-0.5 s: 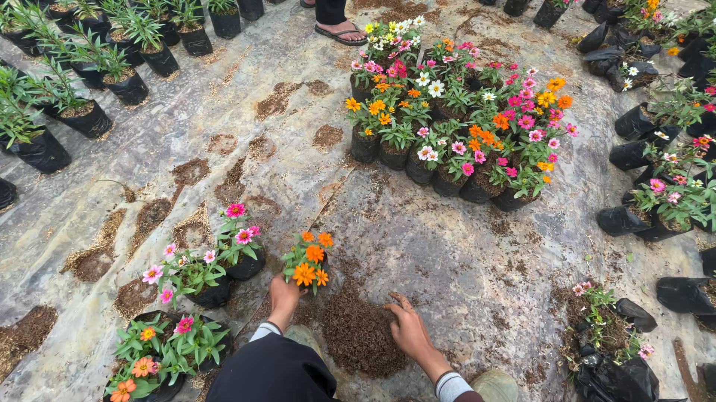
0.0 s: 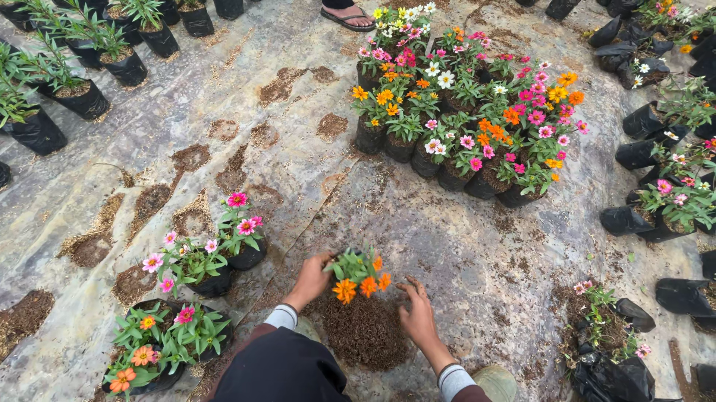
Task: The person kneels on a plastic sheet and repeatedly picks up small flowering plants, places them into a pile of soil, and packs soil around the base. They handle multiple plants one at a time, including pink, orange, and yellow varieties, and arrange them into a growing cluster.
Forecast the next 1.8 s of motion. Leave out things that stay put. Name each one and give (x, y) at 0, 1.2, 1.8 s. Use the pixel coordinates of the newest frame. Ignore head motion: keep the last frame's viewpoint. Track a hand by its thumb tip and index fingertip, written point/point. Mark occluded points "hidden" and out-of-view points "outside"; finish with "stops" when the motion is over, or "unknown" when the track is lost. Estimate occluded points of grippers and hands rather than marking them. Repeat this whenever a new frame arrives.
orange flowering plant in black polybag: (357, 279) (347, 255) (347, 255)
left hand: (331, 264)/(332, 260) (334, 149)/(334, 143) (303, 219)/(298, 223)
right hand: (404, 308)/(401, 286) (399, 235)/(388, 229) (392, 261)/(382, 252)

